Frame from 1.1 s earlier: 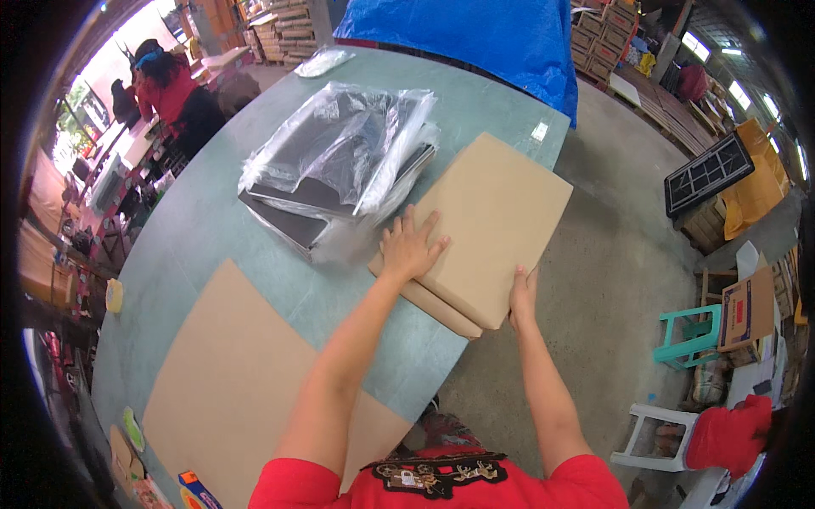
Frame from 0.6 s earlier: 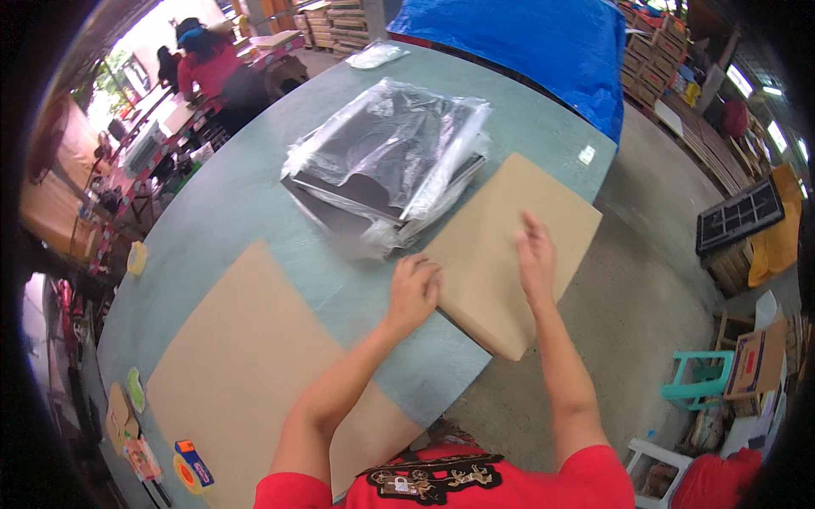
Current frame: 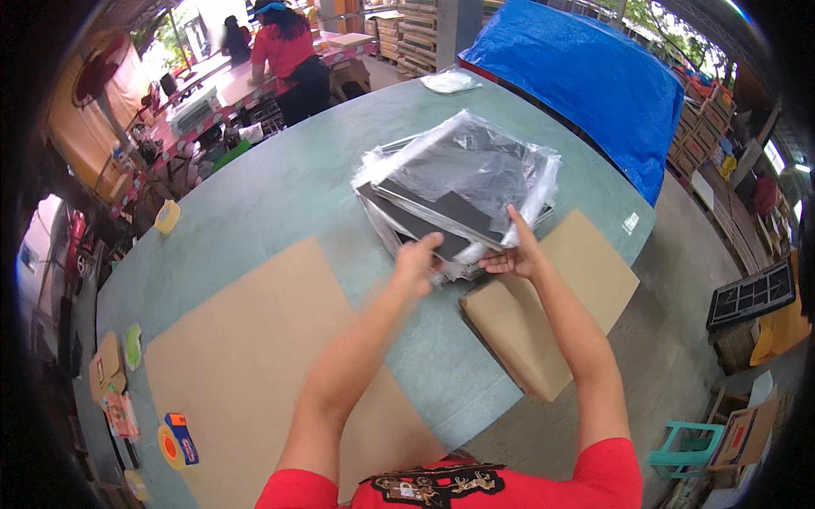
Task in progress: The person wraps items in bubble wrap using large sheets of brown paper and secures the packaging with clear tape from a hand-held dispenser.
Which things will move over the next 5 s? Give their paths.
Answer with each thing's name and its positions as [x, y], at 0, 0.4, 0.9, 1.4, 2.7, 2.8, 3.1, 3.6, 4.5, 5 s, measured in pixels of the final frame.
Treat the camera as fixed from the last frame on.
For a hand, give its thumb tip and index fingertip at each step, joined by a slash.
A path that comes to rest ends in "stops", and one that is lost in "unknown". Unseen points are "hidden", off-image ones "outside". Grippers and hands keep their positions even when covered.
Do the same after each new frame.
stack of plastic-wrapped black panels: [458, 185] [502, 286] [511, 269] [178, 398] [164, 454] [165, 455] [189, 424] [236, 396] [245, 391] [252, 400]
large brown paper sheet: [274, 382] [274, 382] [274, 382] [274, 382] [274, 382] [274, 382] [274, 382] [274, 382] [274, 382] [289, 404]
left hand: [437, 237]/[439, 240] [444, 294]/[431, 284] [428, 233]/[399, 240] [117, 405]/[108, 377] [111, 452]/[115, 420] [110, 455]/[113, 419] [157, 429]/[159, 417] [214, 420]/[231, 434] [215, 421]/[228, 436] [228, 429]/[241, 446]
right hand: [510, 209]/[485, 237] [569, 322]/[556, 309] [561, 325]/[569, 295] [223, 457]/[234, 382] [151, 459]/[149, 397] [150, 454]/[151, 401] [202, 453]/[211, 407] [276, 405]/[311, 409] [469, 430]/[471, 424] [438, 370]/[447, 363]

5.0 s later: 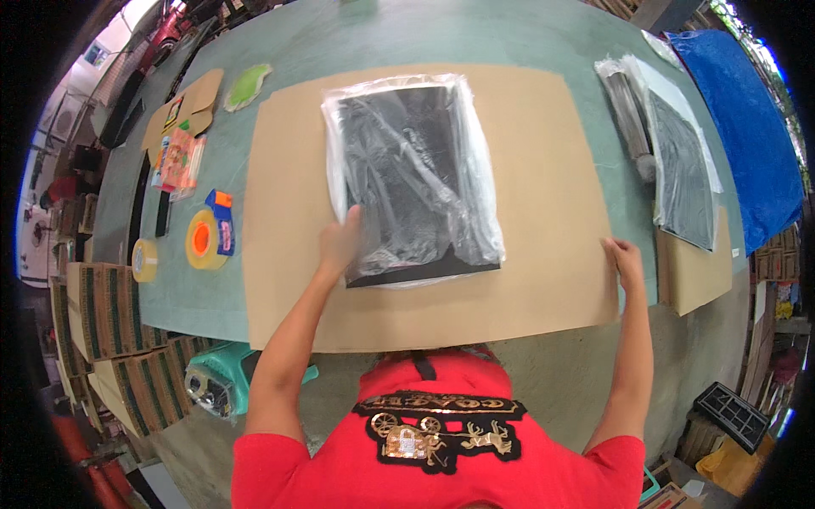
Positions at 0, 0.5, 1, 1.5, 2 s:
large brown paper sheet: [427, 210] [447, 183] [460, 168] [456, 178] [397, 177]
left hand: [351, 209]/[341, 239] [350, 218]/[339, 247] [345, 220]/[333, 248] [344, 222]/[334, 248] [354, 172]/[338, 167]
right hand: [604, 242]/[604, 242] [597, 208]/[603, 194] [598, 217]/[595, 197] [585, 211]/[590, 207] [569, 139]/[570, 149]

